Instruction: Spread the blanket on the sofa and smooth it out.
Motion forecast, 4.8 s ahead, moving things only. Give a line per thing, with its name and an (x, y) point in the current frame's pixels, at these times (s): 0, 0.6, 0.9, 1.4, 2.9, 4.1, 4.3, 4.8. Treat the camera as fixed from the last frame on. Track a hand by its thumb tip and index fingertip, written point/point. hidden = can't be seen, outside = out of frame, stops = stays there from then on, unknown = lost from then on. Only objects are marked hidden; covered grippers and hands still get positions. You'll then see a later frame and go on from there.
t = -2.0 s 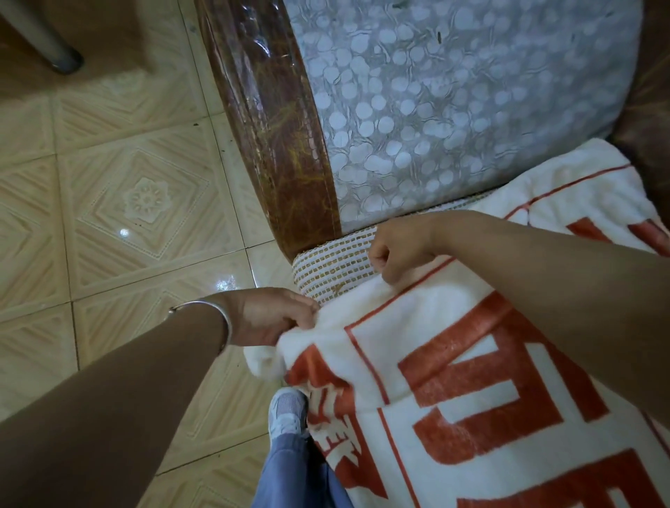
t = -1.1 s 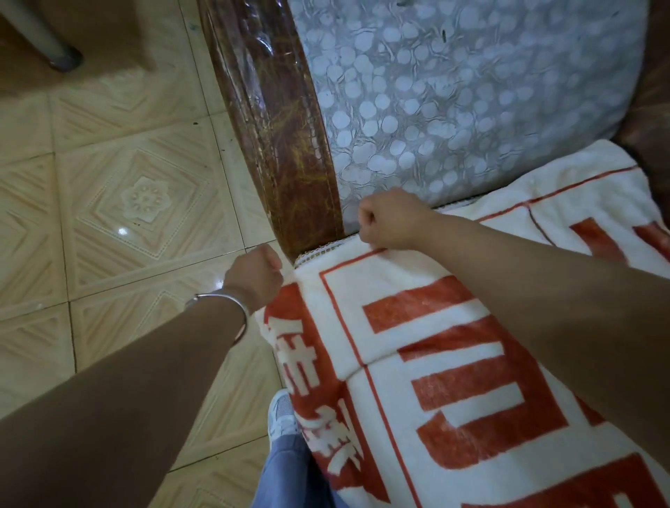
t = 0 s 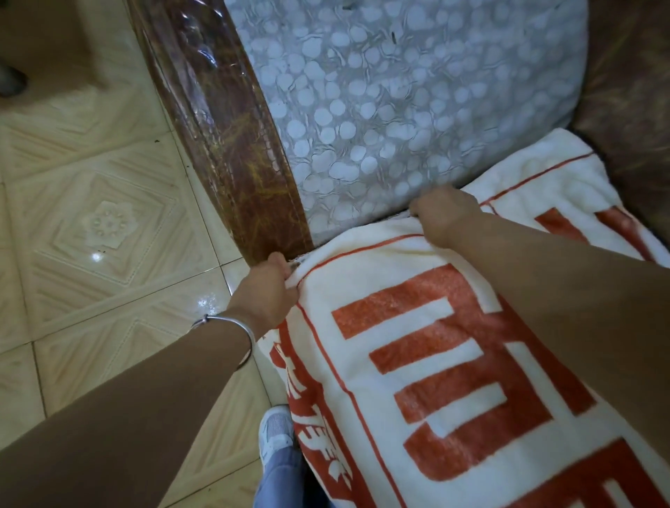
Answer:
white blanket with red print: (466, 346) (469, 339) (466, 339) (470, 346) (528, 344) outside stops
left hand: (295, 283)/(288, 276) (298, 254)/(301, 259) (312, 270)/(303, 275) (297, 261)/(313, 238) (529, 218)/(536, 189) outside outside unknown
right hand: (429, 211)/(417, 209) (435, 204)/(428, 193) (423, 211)/(423, 196) (381, 229)/(419, 204) (561, 259)/(572, 228) outside outside unknown

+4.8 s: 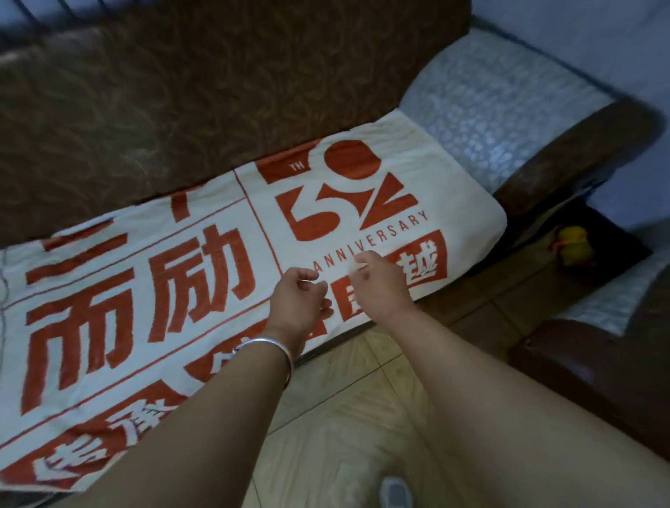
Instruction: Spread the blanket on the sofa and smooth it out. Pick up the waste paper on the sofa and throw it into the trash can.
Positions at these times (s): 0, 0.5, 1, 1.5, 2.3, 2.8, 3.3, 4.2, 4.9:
left hand: (321, 279)/(319, 272) (527, 307)/(530, 291) outside unknown
right hand: (357, 263)/(355, 250) (602, 288)/(579, 259) unknown

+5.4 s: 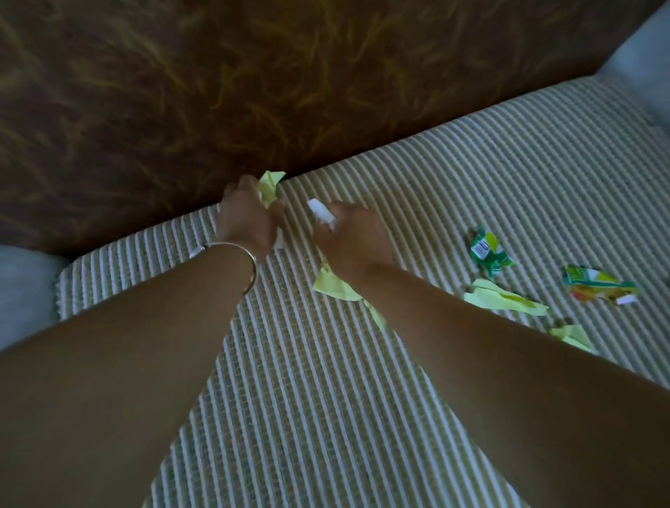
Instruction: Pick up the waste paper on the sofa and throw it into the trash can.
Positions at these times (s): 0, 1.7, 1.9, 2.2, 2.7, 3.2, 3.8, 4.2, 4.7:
oblong white tissue: (322, 214) outside hidden hidden hidden hidden hidden hidden hidden
folded white tissue: (277, 240) outside hidden hidden hidden hidden hidden hidden hidden
crumpled yellow wrapper: (270, 185) outside hidden hidden hidden hidden hidden hidden hidden
crumpled yellow-green paper: (343, 289) (343, 289) (343, 289) (343, 289) (343, 289) (358, 280) (517, 317) (557, 329) outside
green snack wrapper: (489, 252) (489, 252) (489, 252) (489, 252) (489, 252) (489, 252) (501, 257) (540, 271) (640, 304)
long yellow-green paper strip: (505, 300) (505, 300) (505, 300) (505, 300) (505, 300) (495, 282) (581, 282) (606, 301) outside
squarish yellow-green paper: (573, 337) (573, 337) (573, 337) (573, 337) (573, 337) (512, 314) hidden hidden hidden
green and orange wrapper: (600, 285) (600, 285) (600, 285) (600, 285) (600, 285) (600, 285) (604, 266) hidden hidden
left hand: (278, 193)/(254, 183) outside outside outside (453, 310)/(440, 244) (416, 289)/(385, 255) (533, 268)/(519, 211) (568, 267)/(567, 264) outside
right hand: (323, 220)/(329, 233) outside outside outside (530, 356)/(565, 310) (506, 304)/(517, 270) (597, 290)/(602, 272) (623, 295)/(629, 282) outside

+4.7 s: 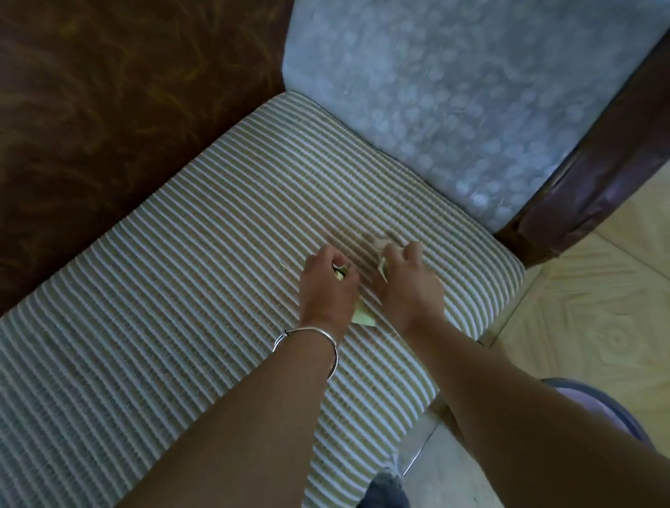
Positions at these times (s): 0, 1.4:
crumpled yellow-green paper: (362, 314) (592, 474)
green snack wrapper: (339, 271) (607, 450)
left hand: (350, 265)/(348, 265) (622, 437)/(591, 431)
right hand: (375, 268)/(385, 243) (664, 447)/outside

